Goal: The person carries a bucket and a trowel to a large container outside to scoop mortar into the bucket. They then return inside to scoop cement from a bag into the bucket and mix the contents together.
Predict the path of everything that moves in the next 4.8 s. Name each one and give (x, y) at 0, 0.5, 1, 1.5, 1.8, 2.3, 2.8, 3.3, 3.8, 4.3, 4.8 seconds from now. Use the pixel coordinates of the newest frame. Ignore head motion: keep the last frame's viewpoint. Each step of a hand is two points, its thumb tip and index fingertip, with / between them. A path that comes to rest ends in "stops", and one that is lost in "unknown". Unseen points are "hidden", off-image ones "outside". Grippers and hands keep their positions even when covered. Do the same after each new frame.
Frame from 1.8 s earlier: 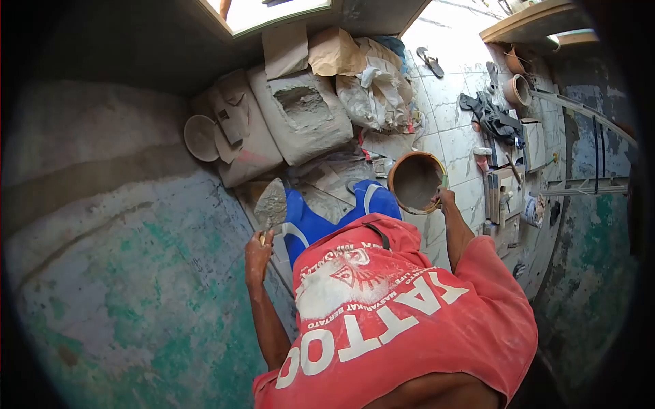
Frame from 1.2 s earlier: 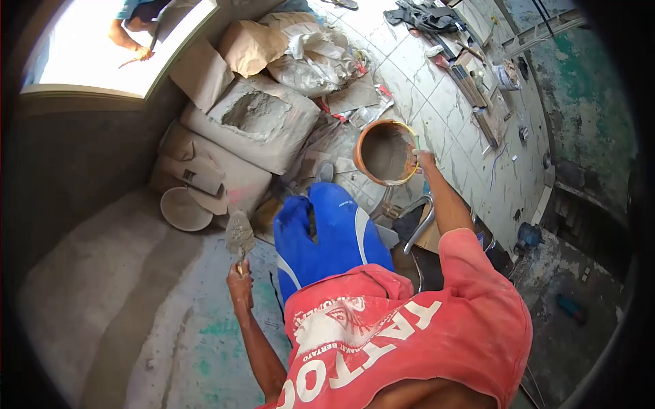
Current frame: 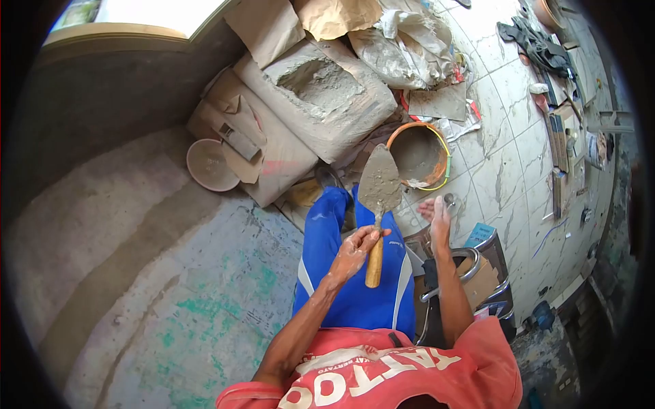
steel trowel with wooden handle: (379, 194) (438, 158) (340, 90) (317, 64) (316, 71) (296, 59) (322, 63) (317, 71) (322, 76) (332, 78) (315, 102)
left hand: (376, 232)/(382, 230) (398, 229)/(394, 207) (347, 180)/(351, 167) (284, 140)/(285, 126) (286, 137)/(287, 119) (293, 131)/(292, 118) (304, 130)/(301, 116) (301, 134)/(300, 122) (288, 141)/(289, 123) (294, 142)/(296, 122) (286, 149)/(289, 127)
right hand: (441, 198)/(427, 201) (423, 216)/(429, 208) (360, 115)/(367, 106) (324, 85)/(330, 79) (320, 92)/(327, 86) (310, 61)/(313, 60) (337, 77)/(343, 78) (327, 89)/(330, 91) (326, 90)/(329, 93) (341, 89)/(345, 88) (320, 109)/(327, 107)

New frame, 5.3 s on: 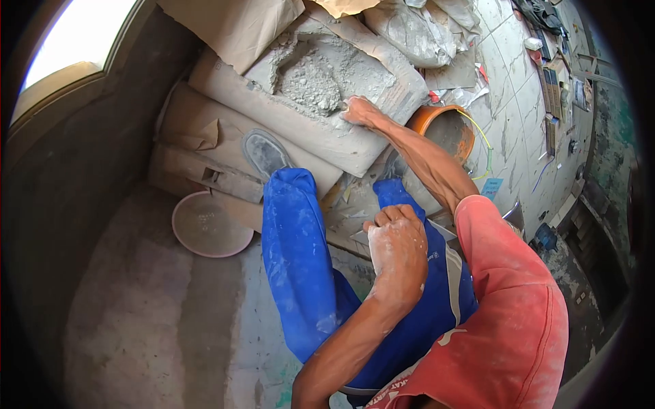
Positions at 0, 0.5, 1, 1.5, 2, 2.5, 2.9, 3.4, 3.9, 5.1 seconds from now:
steel trowel with wooden handle: (322, 97) (347, 83) (452, 147) (439, 145) (468, 155) (322, 48) (322, 79) (268, 63) (317, 71) (357, 84)
left hand: (405, 232)/(398, 217) (412, 228)/(408, 219) (417, 228)/(416, 215) (422, 232)/(425, 213) (427, 225)/(424, 214) (407, 228)/(401, 208) (416, 221)/(411, 203) (408, 219)/(397, 200) (422, 236)/(412, 215) (426, 242)/(416, 223)
right hand: (343, 114)/(348, 106) (367, 111)/(371, 101) (456, 175)/(459, 171) (440, 154)/(440, 161) (467, 180)/(471, 177) (337, 73)/(335, 64) (354, 92)/(352, 82) (311, 72)/(305, 62) (362, 84)/(352, 74) (368, 97)/(372, 87)

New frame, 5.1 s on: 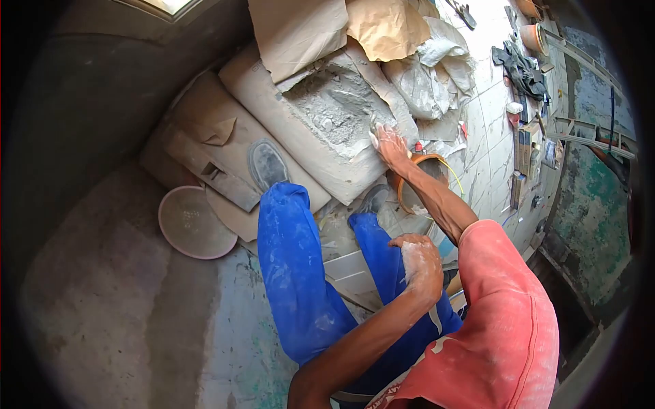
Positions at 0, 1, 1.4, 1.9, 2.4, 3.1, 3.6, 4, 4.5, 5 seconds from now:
steel trowel with wooden handle: (368, 121) (341, 129) (351, 116) (393, 147) (422, 189) (443, 193) (375, 93) (337, 95) (344, 78) (362, 91)
left hand: (419, 254)/(411, 239) (408, 255)/(405, 244) (409, 258)/(406, 248) (409, 260)/(407, 255) (408, 268)/(406, 262) (419, 270)/(417, 263) (424, 269)/(419, 251) (417, 251)/(411, 237) stops
right hand: (375, 134)/(379, 126) (352, 144)/(357, 136) (365, 141)/(371, 130) (406, 181)/(410, 172) (422, 203)/(426, 206) (442, 215)/(446, 212) (385, 123)/(389, 116) (364, 112)/(365, 107) (351, 115)/(353, 115) (367, 121)/(369, 113)

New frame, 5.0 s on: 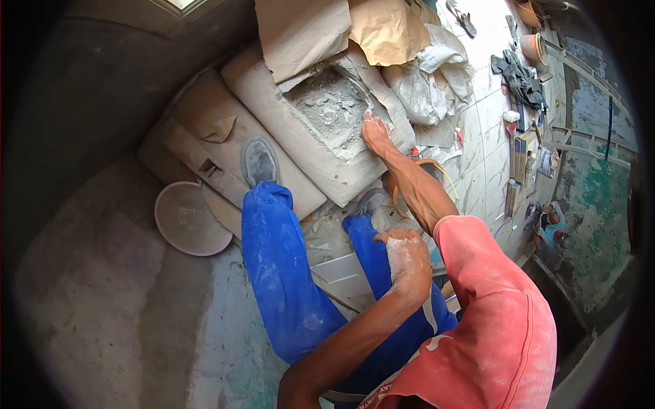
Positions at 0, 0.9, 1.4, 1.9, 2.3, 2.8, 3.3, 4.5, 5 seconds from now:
steel trowel with wooden handle: (361, 94) (335, 124) (333, 133) (338, 114) (360, 116) (426, 200) (416, 196) (355, 98) (335, 134)
left hand: (410, 253)/(405, 235) (399, 246)/(394, 225) (403, 251)/(399, 231) (402, 257)/(400, 241) (399, 262)/(397, 254) (396, 271)/(398, 256) (392, 272)/(396, 254) (394, 252)/(390, 236) (392, 249)/(388, 224)
right hand: (365, 124)/(367, 116) (349, 145)/(355, 137) (342, 148)/(349, 139) (354, 143)/(360, 135) (374, 151)/(377, 139) (424, 219)/(426, 220) (419, 207)/(419, 208) (367, 124)/(367, 117) (347, 150)/(352, 144)

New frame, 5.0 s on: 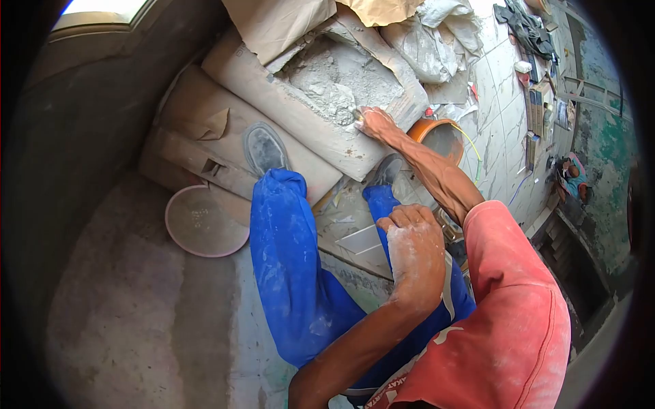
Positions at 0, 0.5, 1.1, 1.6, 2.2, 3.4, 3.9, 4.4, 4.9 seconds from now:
steel trowel with wooden handle: (341, 106) (330, 93) (401, 109) (439, 160) (447, 155) (326, 62) (331, 86) (324, 93) (352, 88)
left hand: (417, 238)/(411, 210) (421, 234)/(415, 210) (419, 243)/(421, 224) (419, 237)/(420, 219) (426, 233)/(428, 218) (422, 221)/(413, 200) (402, 241)/(396, 210) (411, 228)/(404, 212) (417, 233)/(413, 224)
right hand: (356, 122)/(361, 115) (353, 116)/(356, 106) (415, 148)/(415, 138) (438, 173)/(434, 177) (449, 173)/(449, 171) (364, 79)/(361, 69) (347, 98)/(355, 91) (348, 113)/(352, 109) (372, 116)/(377, 111)

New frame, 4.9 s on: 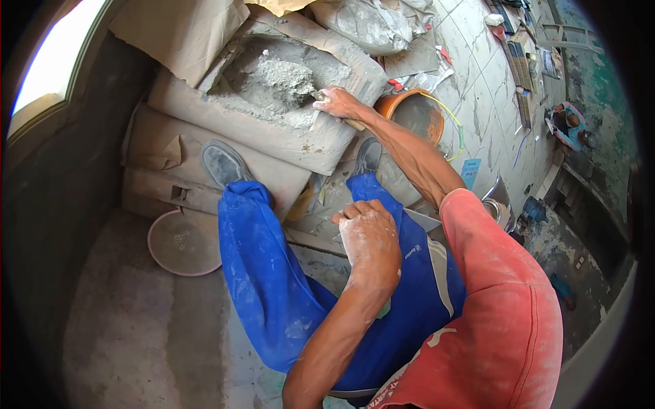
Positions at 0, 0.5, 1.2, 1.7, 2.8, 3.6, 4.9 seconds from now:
steel trowel with wooden handle: (289, 83) (376, 113) (414, 131) (407, 130) (299, 59) (300, 103) (326, 85)
left hand: (374, 225)/(368, 215) (377, 231)/(375, 215) (392, 226)/(391, 211) (386, 227)/(387, 210) (383, 223)/(379, 207) (356, 236)/(344, 199) (371, 227)/(370, 208)
right hand: (315, 106)/(323, 98) (394, 149)/(396, 143) (412, 140)/(410, 148) (409, 145)/(410, 143) (337, 83)/(335, 73) (314, 112)/(320, 107) (351, 119)/(354, 113)

